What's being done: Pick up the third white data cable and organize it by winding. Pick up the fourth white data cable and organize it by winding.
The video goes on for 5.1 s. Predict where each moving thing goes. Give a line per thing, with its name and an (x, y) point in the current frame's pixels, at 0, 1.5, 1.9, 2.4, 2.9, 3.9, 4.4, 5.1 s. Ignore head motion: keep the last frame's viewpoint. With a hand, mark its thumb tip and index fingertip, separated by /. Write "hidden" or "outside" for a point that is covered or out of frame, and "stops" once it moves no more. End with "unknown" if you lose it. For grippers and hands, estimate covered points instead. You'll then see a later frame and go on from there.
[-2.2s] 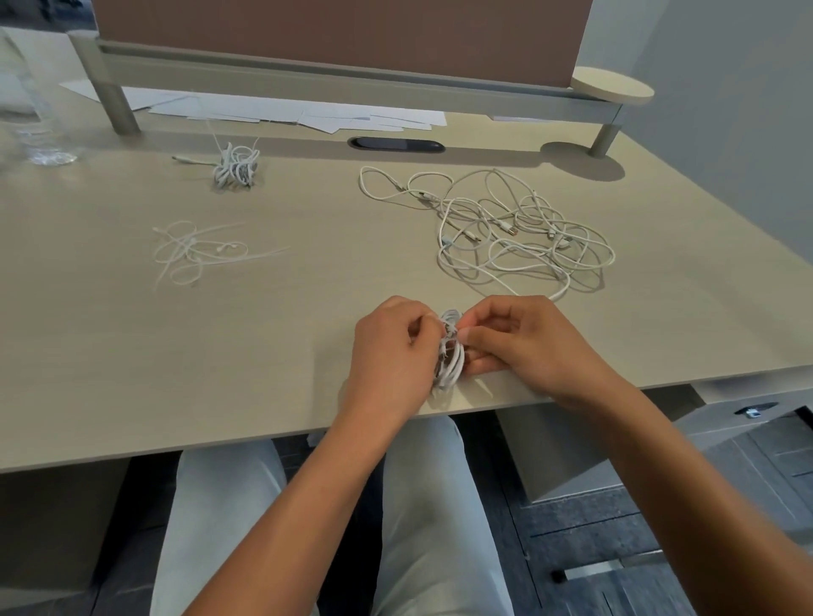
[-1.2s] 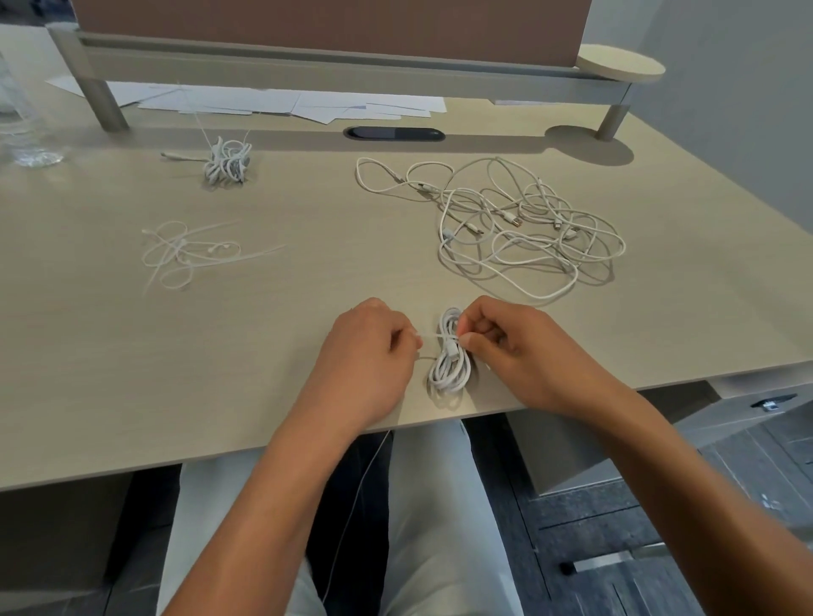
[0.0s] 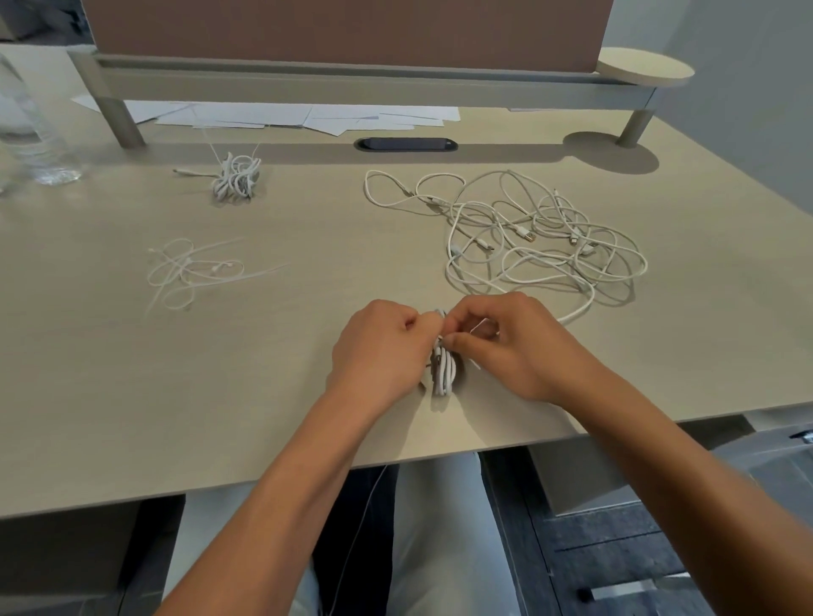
coiled white data cable: (443, 362) (314, 220) (279, 175) stops
white USB data cable: (434, 197) (434, 197) (434, 197) (434, 197) (434, 197) (457, 86) outside outside
left hand: (426, 316)/(401, 354) (262, 298)/(274, 299) (278, 293)/(282, 297) (281, 284)/(287, 296) (411, 228)/(415, 249) (395, 82)/(397, 94) outside outside
right hand: (445, 339)/(449, 341) (308, 227)/(316, 222) (277, 182)/(284, 179) (298, 175)/(294, 189) (488, 224)/(466, 237) (447, 148)/(474, 97) (409, 163)/(417, 159) outside

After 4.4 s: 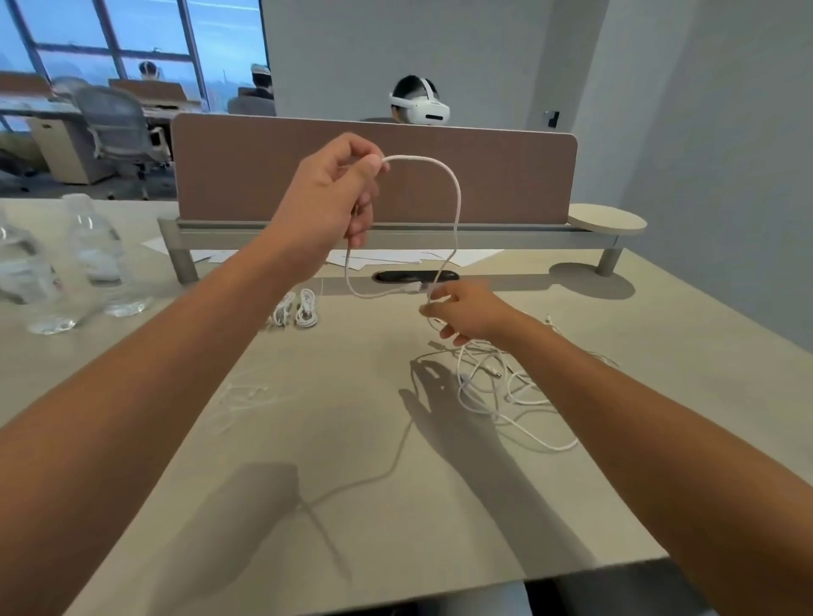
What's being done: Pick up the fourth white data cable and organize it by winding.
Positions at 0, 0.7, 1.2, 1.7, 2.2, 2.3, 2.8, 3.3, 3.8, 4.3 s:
white USB data cable: (455, 191) (467, 168) (597, 164) (590, 180) (499, 94) (489, 93) (418, 42) (499, 190) (528, 261) (606, 252)
tangle of white cables: (506, 385) (506, 385) (506, 385) (506, 385) (506, 385) (525, 379) (521, 386) (543, 396) stops
left hand: (374, 165)/(384, 175) (381, 195)/(392, 205) (486, 226)/(487, 211) (498, 167)/(500, 189) (452, 130)/(463, 138) (444, 129)/(457, 136) (370, 83)/(383, 76) (469, 198)/(481, 200) (485, 317)/(499, 321) (498, 341)/(479, 348)
right hand: (423, 305)/(429, 300) (522, 166)/(484, 199) (553, 66)/(504, 105) (543, 74)/(499, 109) (486, 209)/(483, 208) (467, 242)/(465, 240) (524, 294)/(518, 313) (573, 242)/(541, 256) (608, 265)/(599, 252) (708, 218)/(694, 218)

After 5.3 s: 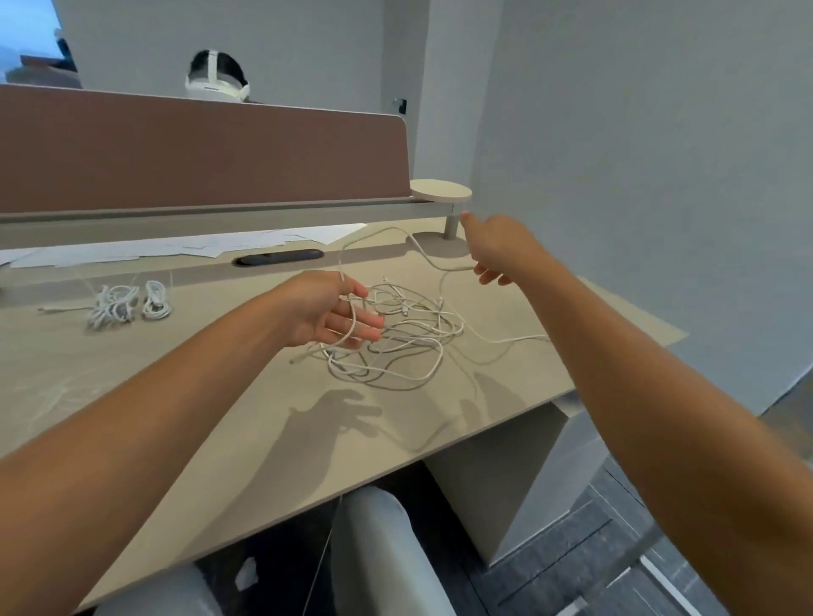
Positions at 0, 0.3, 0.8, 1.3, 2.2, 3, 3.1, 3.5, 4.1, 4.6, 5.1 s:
white USB data cable: (426, 254) (344, 252) (332, 241) (319, 284) (300, 315) (307, 303) (296, 302) (284, 322) (313, 334) (288, 333) (287, 341)
left hand: (351, 289)/(364, 299) (307, 307)/(326, 313) (282, 307)/(290, 309) (303, 301)/(305, 312) (303, 252)/(311, 249) (269, 249)/(304, 270) (250, 248)/(290, 268) (254, 273)/(297, 288) (302, 284)/(337, 314) (278, 289)/(308, 321) (271, 305)/(303, 335)
right hand: (467, 215)/(476, 254) (371, 241)/(373, 228) (330, 302)/(318, 300) (343, 285)/(354, 303) (318, 330)/(313, 364) (329, 325)/(345, 359) (340, 329)/(352, 354) (338, 338)/(351, 350) (326, 321)/(329, 323) (325, 312)/(341, 326) (323, 306)/(354, 326)

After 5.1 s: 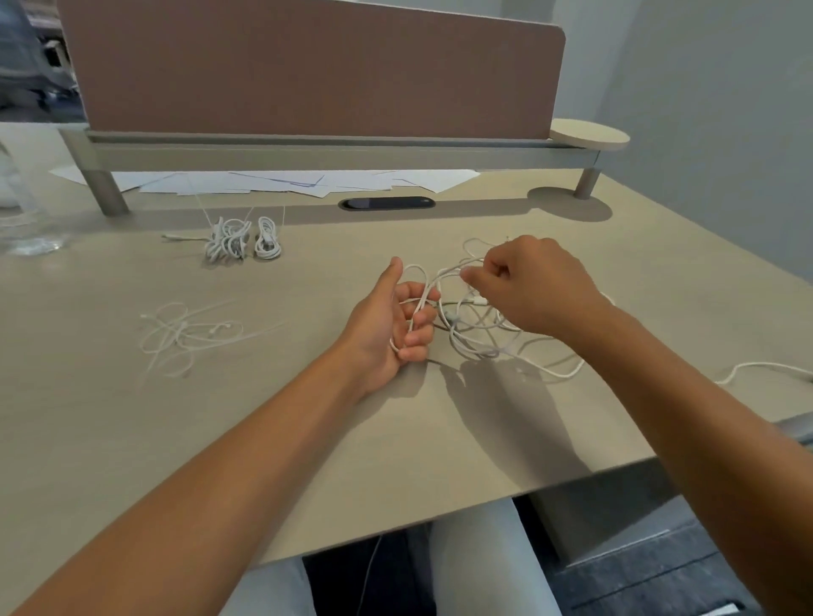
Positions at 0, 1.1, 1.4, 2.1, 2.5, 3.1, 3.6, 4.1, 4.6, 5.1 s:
white USB data cable: (415, 305) (403, 308) (402, 304) (406, 300) (404, 299) (400, 314) (381, 276) (375, 209) (405, 206) (412, 213)
left hand: (401, 258)/(434, 299) (375, 251)/(427, 286) (383, 249)/(420, 277) (378, 257)/(425, 279) (375, 254)/(420, 279) (382, 256)/(412, 279) (360, 237)/(393, 251) (364, 180)/(390, 173) (400, 170)/(425, 170) (394, 167)/(429, 183)
right hand: (464, 266)/(501, 297) (404, 280)/(391, 280) (418, 271)/(415, 280) (437, 248)/(433, 256) (432, 249)/(429, 258) (392, 282)/(387, 285) (409, 314)/(409, 321) (443, 280)/(436, 315) (466, 272)/(479, 299) (478, 251)/(486, 264)

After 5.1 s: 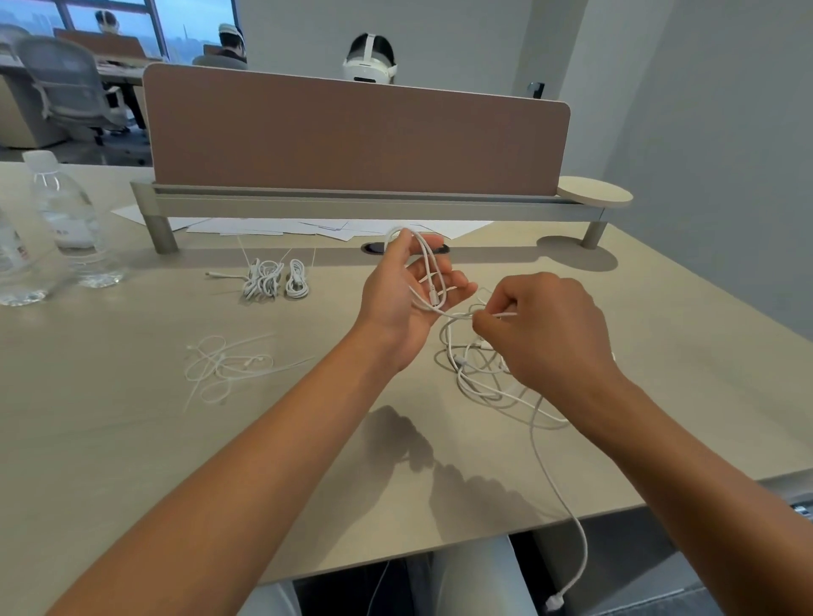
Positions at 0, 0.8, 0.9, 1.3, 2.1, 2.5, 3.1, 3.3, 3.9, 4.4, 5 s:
white USB data cable: (427, 274) (434, 292) (434, 293) (437, 304) (435, 321) (415, 315) (437, 325) (435, 325) (431, 324) (425, 318) (430, 325)
left hand: (413, 237)/(442, 250) (426, 254)/(453, 274) (426, 254)/(453, 276) (429, 257)/(458, 282) (428, 258)/(460, 302) (393, 263)/(434, 301) (426, 271)/(463, 321) (427, 273)/(457, 324) (415, 271)/(452, 319) (402, 269)/(440, 310) (407, 263)/(454, 299)
right hand: (482, 309)/(489, 321) (460, 285)/(474, 297) (457, 288)/(469, 298) (452, 303)/(457, 302) (444, 311)/(449, 300) (471, 297)/(466, 329) (477, 267)/(478, 313) (477, 266)/(457, 300) (448, 271)/(439, 287) (438, 280)/(421, 276) (430, 278)/(418, 280)

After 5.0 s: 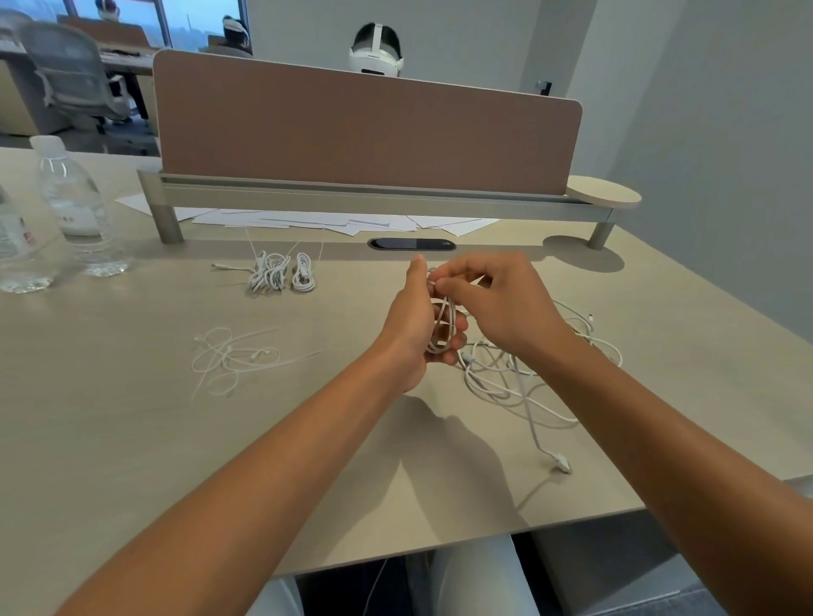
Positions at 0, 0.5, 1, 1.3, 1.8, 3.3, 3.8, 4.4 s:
white USB data cable: (442, 321) (453, 328) (430, 294) (426, 288) (413, 282) (438, 296) (415, 288) (436, 291)
left hand: (420, 258)/(467, 295) (444, 268)/(477, 300) (409, 260)/(443, 278) (415, 263)/(437, 273) (400, 252)/(427, 261) (436, 261)/(460, 288) (409, 264)/(431, 275) (430, 261)/(455, 274)
right hand: (443, 274)/(432, 276) (456, 289)/(472, 277) (460, 310)/(451, 325) (438, 325)/(438, 344) (454, 334)/(459, 355) (463, 301)/(474, 309) (460, 303)/(458, 306) (454, 311)/(470, 314)

